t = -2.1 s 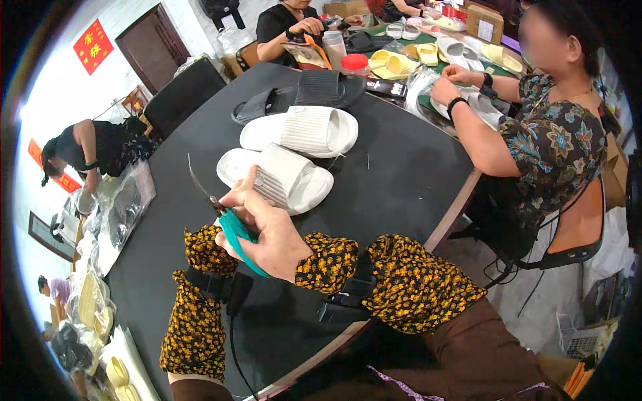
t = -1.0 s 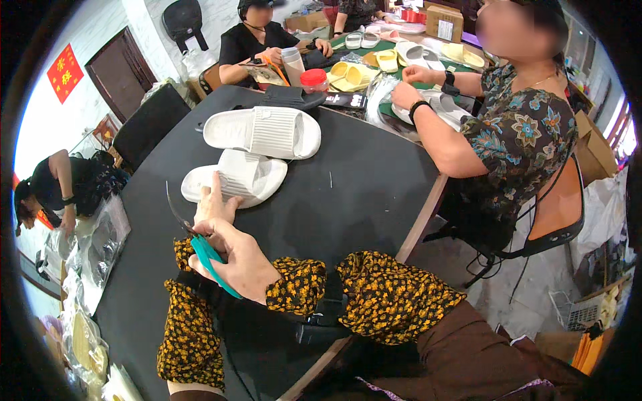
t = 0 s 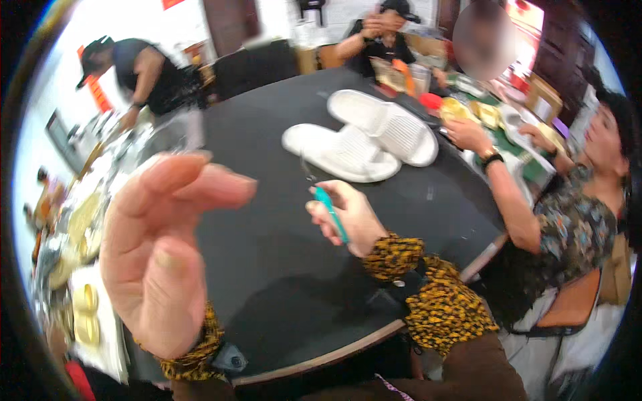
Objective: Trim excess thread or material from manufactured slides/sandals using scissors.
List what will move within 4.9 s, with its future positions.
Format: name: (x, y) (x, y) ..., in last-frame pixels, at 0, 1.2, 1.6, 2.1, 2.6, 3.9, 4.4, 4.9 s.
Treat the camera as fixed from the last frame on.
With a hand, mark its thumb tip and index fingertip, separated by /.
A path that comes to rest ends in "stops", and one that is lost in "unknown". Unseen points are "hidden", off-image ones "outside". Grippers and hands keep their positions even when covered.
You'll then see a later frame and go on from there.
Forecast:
teal-handled scissors: (320, 194) hidden hidden (397, 129) (377, 103) (345, 102) (274, 141) hidden
left hand: (156, 241)/(196, 155) (64, 234)/(108, 198) (61, 252)/(94, 211) (78, 369)/outside unknown
right hand: (314, 207)/(316, 191) (289, 188)/(285, 185) (302, 131)/(211, 152) (463, 98)/(357, 88) (398, 80)/(329, 69) (371, 82)/(302, 75) (297, 123)/(248, 133) (295, 193)/(287, 200)

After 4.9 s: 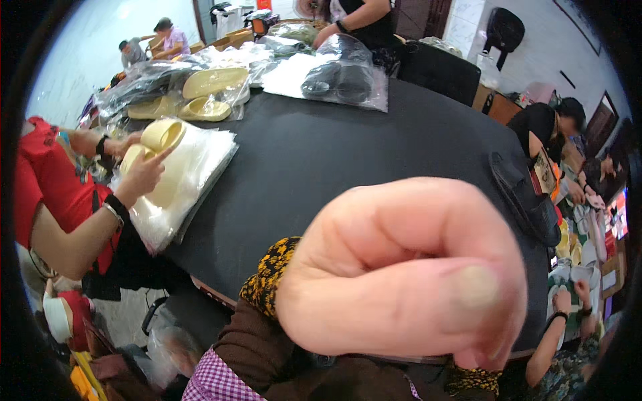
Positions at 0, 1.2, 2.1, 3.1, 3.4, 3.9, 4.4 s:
teal-handled scissors: hidden (468, 237) (472, 238) (479, 231) (478, 229) (471, 229) (476, 232)
pair of yellow slides: (154, 148) (154, 148) (325, 170) (421, 227) (449, 245) (433, 238) (435, 235)
left hand: (485, 273)/(493, 309) (368, 254)/(300, 273) (322, 163)/(317, 145) (429, 207)/(417, 211) (446, 209)/(445, 210) (422, 210)/(420, 195) (421, 213)/(418, 208)
right hand: (484, 229)/(467, 226) (474, 230)/(461, 228) (475, 229)/(464, 232) (481, 226)/(473, 219) (477, 227)/(472, 218) (469, 229)/(464, 219) (473, 233)/(468, 223)

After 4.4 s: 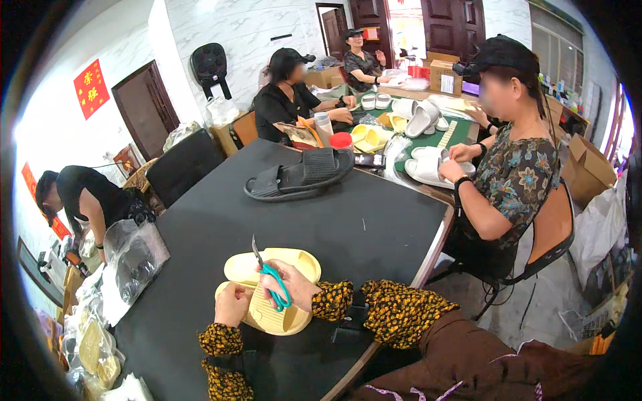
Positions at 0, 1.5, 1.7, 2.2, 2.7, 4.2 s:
teal-handled scissors: (266, 270) (269, 257) (271, 255) (273, 253) (269, 255) (260, 278)
pair of yellow slides: (269, 291) (270, 294) (271, 293) (270, 293) (268, 293) (196, 267)
left hand: (246, 293)/(242, 291) (213, 278)/(218, 281) (221, 278)/(225, 282) (231, 285)/(232, 278) (263, 289)/(260, 275) (196, 278)/(181, 266)
right hand: (260, 276)/(257, 271) (263, 263)/(260, 259) (263, 261)/(260, 257) (265, 259)/(261, 254) (262, 263)/(258, 259) (266, 291)/(258, 274)

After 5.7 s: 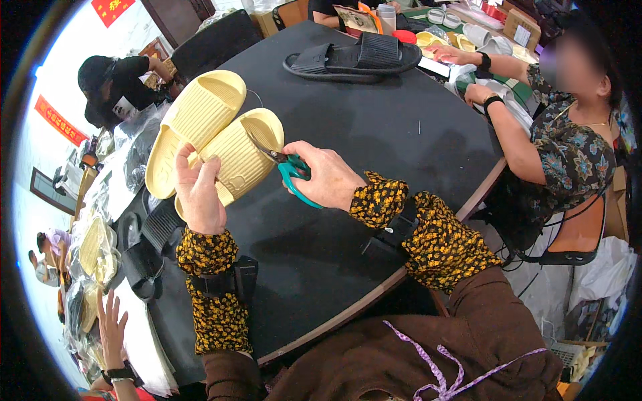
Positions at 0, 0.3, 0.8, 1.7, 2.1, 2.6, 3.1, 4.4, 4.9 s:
teal-handled scissors: (287, 161) (290, 159) (301, 155) (297, 148) (296, 146) (298, 143) (299, 144) (304, 139) (306, 149)
pair of yellow slides: (215, 142) (221, 141) (227, 145) (232, 145) (234, 145) (239, 146) (245, 150) (304, 102) (304, 102)
left hand: (214, 159)/(196, 140) (223, 161)/(207, 140) (237, 159)/(224, 138) (238, 169)/(230, 142) (237, 172)/(229, 144) (239, 174)/(232, 146) (240, 175)/(234, 148) (170, 185)/(167, 175) (171, 244)/(168, 246)
right hand: (289, 178)/(287, 152) (291, 176)/(289, 151) (298, 167)/(297, 142) (296, 162)/(299, 137) (296, 162)/(300, 135) (295, 159)/(302, 132) (295, 156)/(299, 133) (297, 157)/(299, 125) (299, 164)/(299, 135)

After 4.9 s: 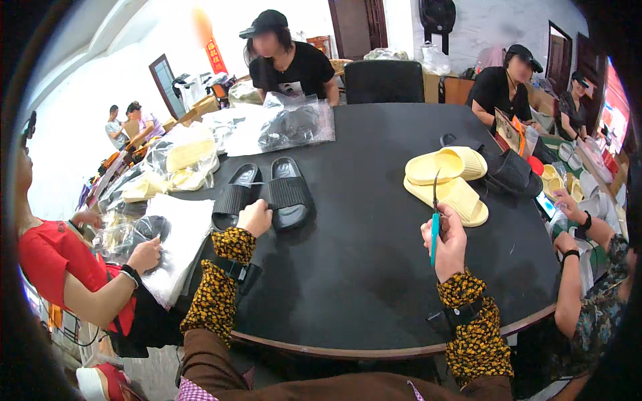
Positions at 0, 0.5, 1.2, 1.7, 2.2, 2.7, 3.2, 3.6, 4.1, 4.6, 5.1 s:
teal-handled scissors: (435, 219) (434, 216) (405, 228) (393, 245) (393, 246) (398, 242) (403, 234) (408, 231) stops
pair of black slides: (264, 195) (320, 204) (357, 227) (355, 227) (355, 227) (355, 228) (353, 228) (349, 226) (349, 226) (353, 229) (350, 223)
thin clear thread: hidden hidden hidden (356, 225) (357, 227) (358, 227) (357, 228) (348, 252) (334, 287) hidden hidden
left hand: (270, 210)/(264, 209) (379, 213)/(381, 200) (360, 208)/(367, 202) (358, 206)/(363, 197) (358, 207)/(364, 197) (359, 208)/(364, 198) (357, 207)/(364, 197) (384, 276)/(394, 275) (341, 320)/(349, 318) (325, 199)/(321, 199) (345, 199)/(343, 203)
right hand: (425, 226)/(436, 205) (425, 223)/(435, 203) (405, 237)/(398, 230) (394, 252)/(381, 250) (394, 252)/(383, 251) (397, 248)/(389, 248) (401, 241)/(393, 239) (405, 237)/(398, 236) (408, 234)/(403, 234) (407, 240)/(402, 236) (405, 241)/(401, 236)

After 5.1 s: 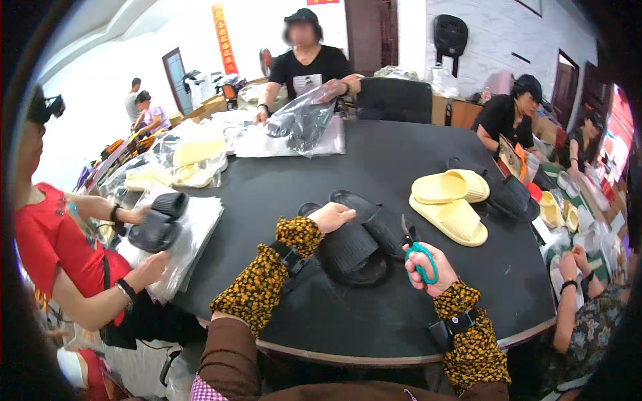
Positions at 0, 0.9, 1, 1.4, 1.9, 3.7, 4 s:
thin clear thread: hidden (394, 292) (391, 291) (340, 288) (275, 309) hidden hidden
left hand: (354, 212)/(350, 216) (346, 221)/(345, 218) (345, 220)/(343, 217) (327, 202)/(321, 208) (244, 250)/(250, 263) (187, 353)/(185, 351) (229, 354)/(224, 353)

